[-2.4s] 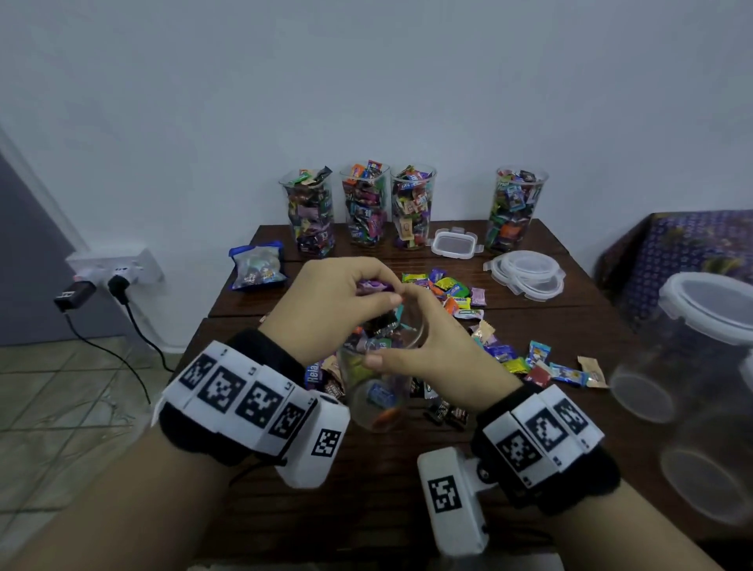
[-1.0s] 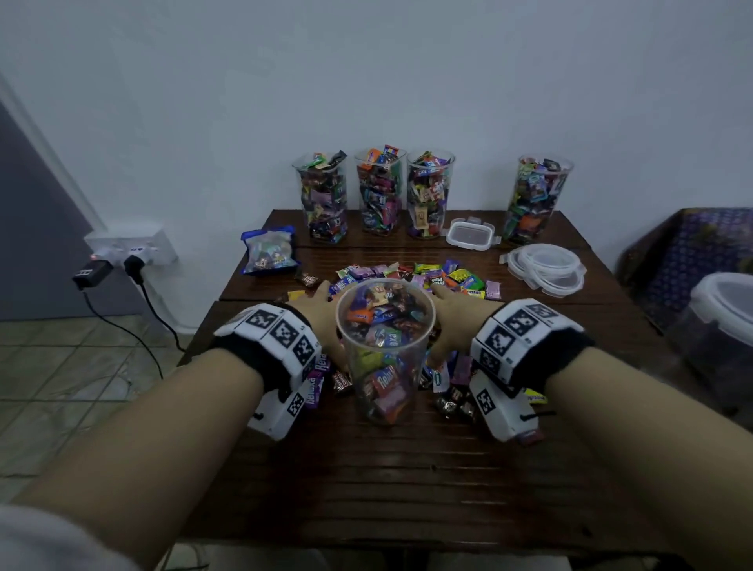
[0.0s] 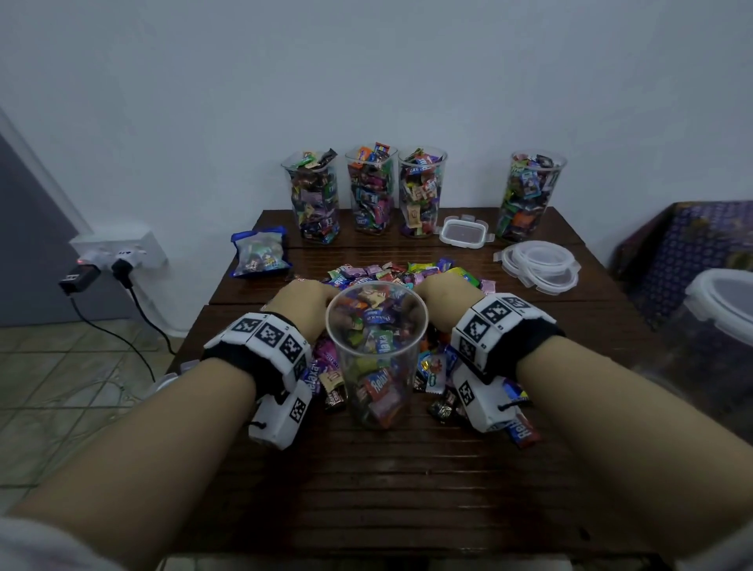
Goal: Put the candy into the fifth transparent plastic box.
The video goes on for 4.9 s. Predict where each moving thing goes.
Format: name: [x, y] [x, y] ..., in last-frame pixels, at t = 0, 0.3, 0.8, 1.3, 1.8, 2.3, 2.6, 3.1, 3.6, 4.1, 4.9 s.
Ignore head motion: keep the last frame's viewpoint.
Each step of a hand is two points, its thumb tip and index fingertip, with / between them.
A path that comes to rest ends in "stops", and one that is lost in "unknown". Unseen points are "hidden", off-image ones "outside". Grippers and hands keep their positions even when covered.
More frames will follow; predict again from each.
handful of orange and purple candies: hidden [329, 284] [314, 256] [321, 242] [330, 246] [354, 273] [377, 301] hidden hidden hidden hidden
handful of dark-wrapped candies: hidden hidden [412, 262] [370, 283] [374, 307] hidden hidden hidden hidden hidden hidden
left hand: [351, 316]/[344, 320] [349, 300]/[336, 286] [345, 271]/[322, 255] [348, 257]/[334, 237] [347, 263]/[344, 243] [374, 296]/[373, 284] [395, 333]/[393, 301] [392, 272]/[393, 282] [346, 289]/[342, 267] unknown
right hand: [416, 305]/[411, 313] [404, 297]/[399, 293] [415, 253]/[403, 248] [375, 280]/[357, 270] [359, 308]/[354, 301] [347, 357]/[390, 273] [350, 358]/[389, 276] [362, 353]/[389, 276] [411, 267]/[404, 271] unknown

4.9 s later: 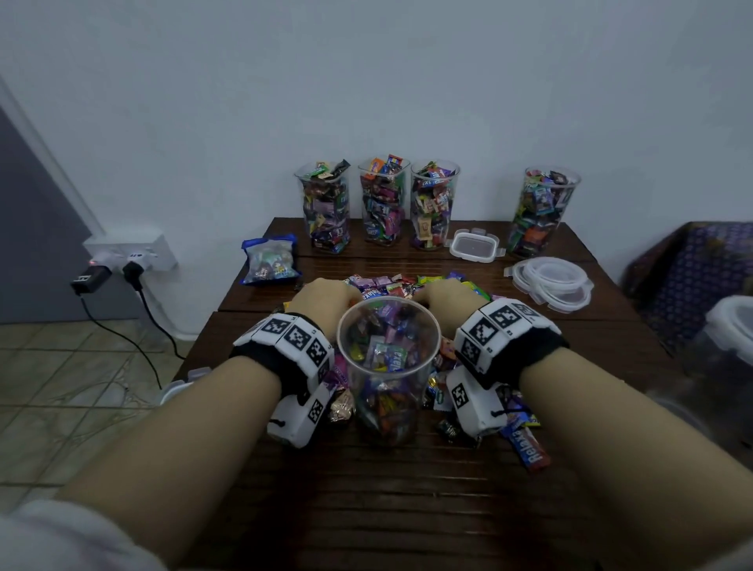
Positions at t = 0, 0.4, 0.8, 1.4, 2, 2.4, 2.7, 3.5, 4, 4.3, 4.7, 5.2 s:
pile of loose wrapped candies: [394, 330] [396, 347] [396, 347] [396, 347] [396, 347] [396, 347] [396, 347] [405, 337] [400, 340] [400, 340] [398, 338] [403, 345]
handful of orange and tan candies: hidden [355, 271] [350, 248] [347, 261] [391, 287] [408, 332] hidden hidden hidden hidden hidden hidden
handful of dark and blue candies: hidden [429, 279] [417, 263] [397, 303] hidden hidden hidden hidden hidden hidden hidden hidden
left hand: [361, 307]/[359, 315] [357, 271]/[362, 264] [348, 249]/[356, 237] [344, 263]/[353, 251] [390, 287]/[408, 275] [391, 315]/[430, 283] [385, 279]/[410, 252] [352, 285]/[333, 274] [371, 286]/[339, 268] [388, 308]/[375, 280] [369, 302]/[362, 294] [375, 275]/[365, 262]
right hand: [412, 314]/[406, 315] [435, 282]/[415, 272] [427, 259]/[398, 242] [395, 298]/[372, 281] [367, 384]/[400, 297] [367, 379]/[403, 295] [371, 383]/[408, 291] [460, 272]/[485, 259] [411, 291]/[439, 269] [409, 313]/[417, 281] [429, 304]/[419, 293] [422, 276]/[421, 265]

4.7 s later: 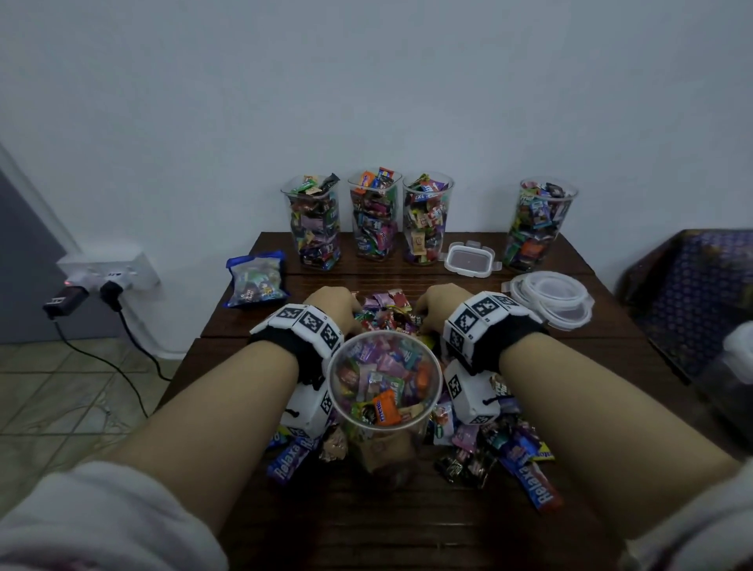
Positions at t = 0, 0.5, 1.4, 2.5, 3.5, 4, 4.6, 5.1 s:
pile of loose wrapped candies: [394, 363] [400, 377] [400, 377] [400, 377] [400, 377] [411, 387] [404, 389] [402, 417]
handful of green and red candies: hidden [357, 291] [353, 275] [388, 393] hidden hidden hidden hidden
handful of mixed candies: hidden [420, 293] [400, 336] hidden hidden hidden hidden hidden
left hand: [363, 325]/[355, 315] [368, 298]/[358, 284] [362, 286]/[356, 276] [411, 365]/[434, 350] [304, 326]/[278, 315] [341, 347]/[299, 342] [334, 355]/[332, 357] [328, 336]/[318, 335]
right hand: [426, 325]/[415, 313] [419, 299]/[416, 286] [380, 351]/[368, 320] [372, 440]/[396, 330] [472, 364]/[524, 296] [467, 375]/[505, 337] [446, 365]/[442, 350] [464, 348]/[460, 347]

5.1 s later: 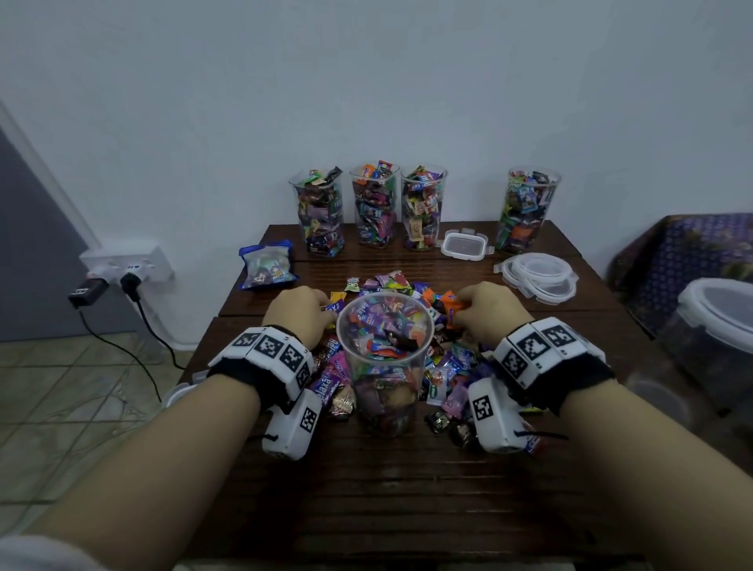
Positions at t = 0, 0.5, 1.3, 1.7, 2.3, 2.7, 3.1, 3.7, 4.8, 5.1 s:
pile of loose wrapped candies: [402, 348] [402, 348] [402, 348] [402, 348] [402, 348] [402, 348] [402, 348] [422, 359] [411, 356] [407, 364]
handful of purple and yellow candies: [333, 307] [334, 270] [342, 256] [349, 249] [398, 298] [387, 328] stops
handful of orange-wrapped candies: [451, 306] [445, 264] [387, 306] [386, 345] hidden hidden hidden hidden hidden hidden
left hand: [335, 309]/[326, 309] [337, 265]/[333, 265] [346, 254]/[353, 253] [353, 246]/[359, 244] [404, 298]/[413, 281] [388, 283]/[404, 273] [328, 308]/[336, 305] [343, 338]/[323, 321] [336, 344]/[335, 349] [327, 338]/[328, 343]
right hand: [457, 315]/[453, 316] [446, 279]/[447, 285] [396, 305]/[376, 292] [384, 320]/[397, 262] [373, 363]/[393, 291] [376, 367]/[397, 293] [426, 320]/[429, 297] [512, 357]/[557, 358] [473, 364]/[462, 360] [481, 344]/[473, 353]

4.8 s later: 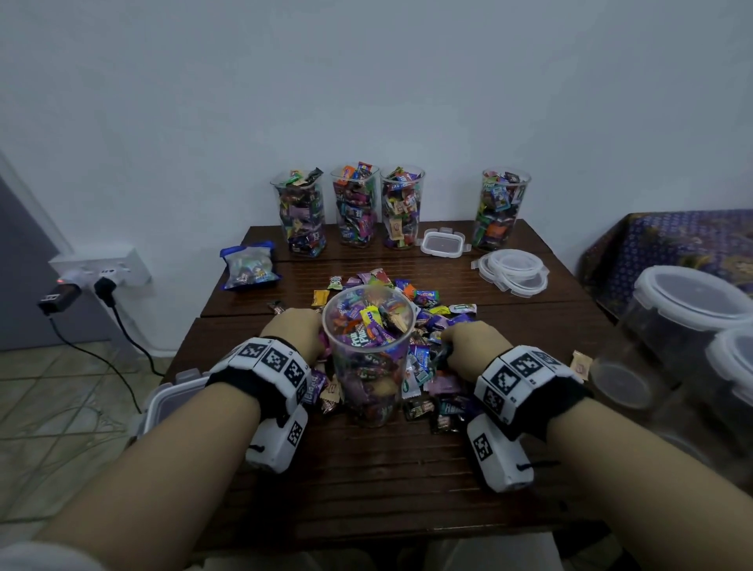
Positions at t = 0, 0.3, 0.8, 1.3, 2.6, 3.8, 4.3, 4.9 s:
handful of pink and dark candies: hidden [314, 326] [299, 268] [325, 250] [374, 324] [370, 319] stops
handful of mixed candies: hidden hidden [407, 266] [382, 287] hidden hidden hidden hidden
green and yellow wrapped candy: hidden hidden [410, 422] [383, 467] stops
left hand: [321, 340]/[320, 344] [311, 333]/[313, 338] [308, 281]/[315, 269] [339, 259]/[346, 248] [388, 293]/[396, 293] [331, 372]/[313, 316] [330, 410]/[335, 349] [317, 362]/[314, 361]
right hand: [453, 354]/[443, 351] [460, 334]/[452, 343] [407, 274]/[393, 280] [375, 285]/[369, 267] [489, 321]/[527, 318] [471, 441]/[455, 350] [452, 410]/[427, 344] [454, 357]/[438, 345]

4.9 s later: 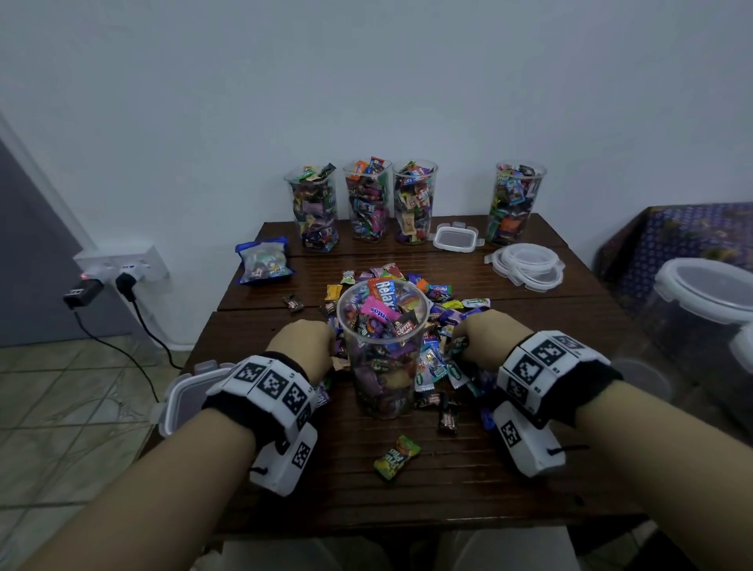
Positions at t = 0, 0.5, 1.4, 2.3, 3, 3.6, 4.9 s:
handful of brown-wrapped candies: hidden hidden [323, 263] [395, 281] [399, 321] [379, 308] [379, 308]
handful of black and pastel candies: [459, 343] [454, 315] [390, 290] hidden hidden hidden hidden
left hand: [330, 355]/[328, 354] [322, 339]/[324, 336] [335, 262]/[334, 257] [403, 276]/[403, 266] [402, 298]/[418, 300] [364, 266]/[376, 265] [332, 358]/[333, 361]
right hand: [467, 351]/[451, 339] [455, 318]/[446, 318] [376, 299]/[358, 279] [371, 348]/[392, 279] [374, 350]/[393, 286] [405, 366]/[408, 341] [440, 355]/[431, 357]

